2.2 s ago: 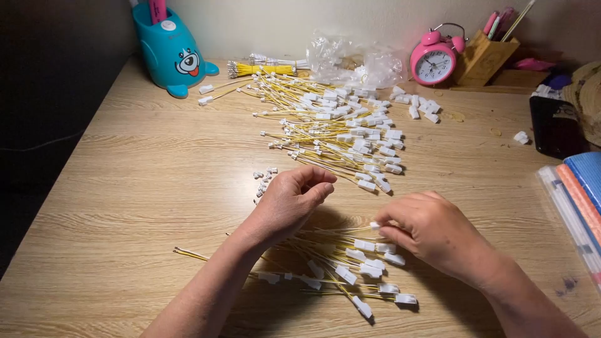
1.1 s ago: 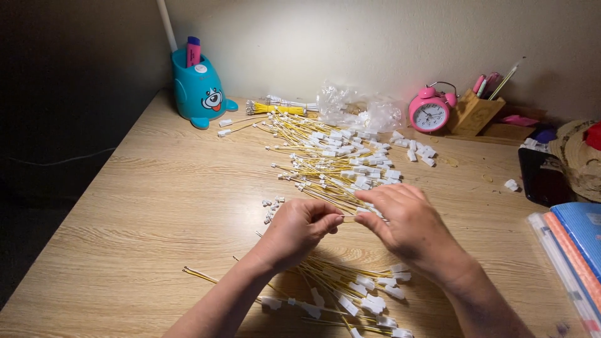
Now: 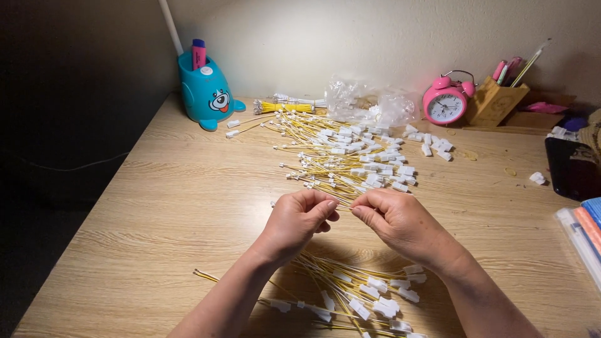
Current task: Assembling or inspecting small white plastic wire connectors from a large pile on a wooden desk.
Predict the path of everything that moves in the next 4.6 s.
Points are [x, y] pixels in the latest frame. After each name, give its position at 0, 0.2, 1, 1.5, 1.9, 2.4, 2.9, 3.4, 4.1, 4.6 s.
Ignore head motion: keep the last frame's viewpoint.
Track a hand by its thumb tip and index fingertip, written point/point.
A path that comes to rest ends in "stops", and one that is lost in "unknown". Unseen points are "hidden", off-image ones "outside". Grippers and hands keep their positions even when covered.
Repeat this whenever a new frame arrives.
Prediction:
yellow and white wire pair with white plug: [346, 207] [344, 209] [339, 212] [341, 216] [352, 214] stops
left hand: [335, 202]/[339, 203] [341, 208]/[343, 207] [293, 204]/[292, 198] [299, 194]/[299, 192] [337, 209]/[341, 201] [336, 209]/[341, 203] [337, 206]/[342, 211] [340, 209]/[343, 215] stops
right hand: [355, 207]/[349, 212] [349, 206]/[344, 211] [348, 210]/[342, 214] [347, 215]/[341, 216] [360, 212]/[355, 212] [356, 213]/[355, 216] [357, 213]/[359, 219] stops

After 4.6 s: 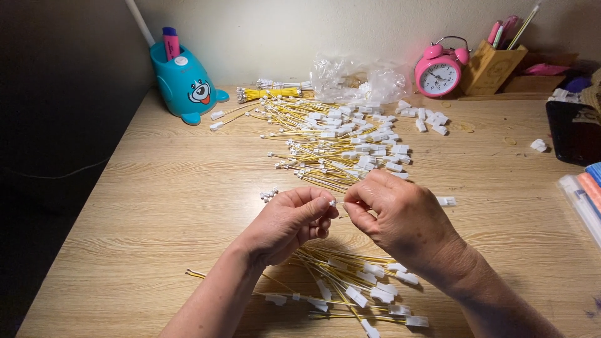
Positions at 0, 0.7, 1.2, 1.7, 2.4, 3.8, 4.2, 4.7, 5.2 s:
left hand: [330, 198]/[333, 204] [334, 204]/[333, 208] [336, 203]/[336, 205] [340, 203]/[339, 205] [329, 196]/[327, 193] stops
right hand: [349, 202]/[352, 206] [349, 204]/[362, 214] [348, 202]/[359, 213] [345, 205]/[352, 212] [344, 206]/[346, 203] [353, 202]/[355, 208] [351, 209]/[359, 217] [341, 208]/[345, 209] [342, 208]/[346, 213]

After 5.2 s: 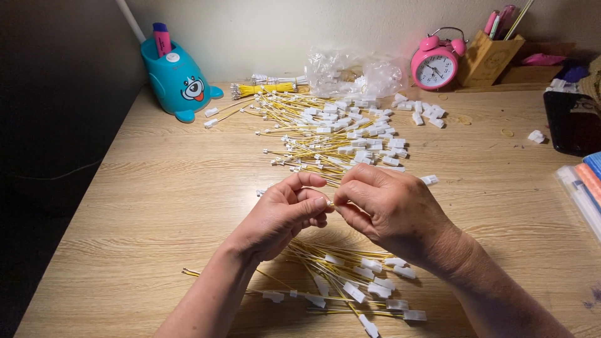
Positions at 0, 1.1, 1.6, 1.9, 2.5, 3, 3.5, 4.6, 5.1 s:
yellow and white wire pair with white plug: [334, 203] [330, 184] [329, 188] [329, 188] [329, 188] [329, 188] [329, 188] hidden hidden
tiny white connector housing: [330, 203] [301, 168] hidden hidden hidden hidden hidden hidden hidden
yellow and white wire pair with white plug: hidden [365, 251] [365, 251] [363, 247] [366, 239] [365, 207] [349, 195] [324, 206] [324, 202]
left hand: [322, 202]/[324, 185] [293, 176]/[298, 170] [317, 216]/[325, 211] [312, 227]/[314, 224] [333, 207]/[331, 199] [322, 212]/[322, 219] [317, 197]/[319, 197] [283, 211]/[276, 199] [283, 198]/[280, 199]
right hand: [336, 202]/[340, 207] [371, 202]/[363, 195] [408, 257]/[395, 243] [410, 254]/[395, 243] [428, 250]/[399, 217] [429, 214]/[408, 182] [392, 215]/[377, 185] [328, 207]/[324, 207] [328, 204]/[324, 204]

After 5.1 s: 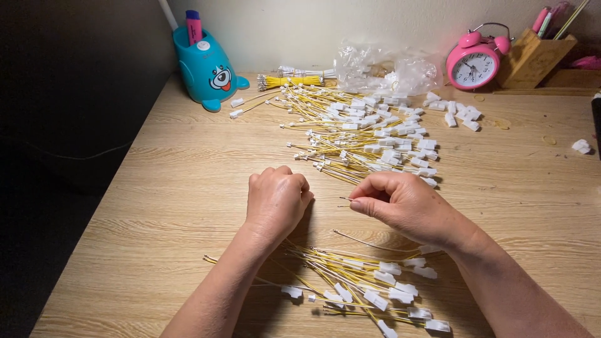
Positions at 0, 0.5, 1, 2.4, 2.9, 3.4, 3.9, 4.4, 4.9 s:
yellow and white wire pair with white plug: [349, 201] [356, 196] [359, 190] [360, 194] stops
tiny white connector housing: hidden [338, 176] [339, 174] [345, 183] [348, 188] stops
left hand: [306, 193]/[302, 195] [335, 174]/[339, 170] [334, 168]/[341, 178] [339, 176]/[344, 187] [343, 179]/[345, 190] stops
right hand: [353, 203]/[349, 203] [358, 193]/[354, 199] [364, 189]/[359, 189] [366, 185]/[365, 195] [366, 188]/[366, 198] [366, 187]/[367, 197] [365, 191]/[369, 201] stops

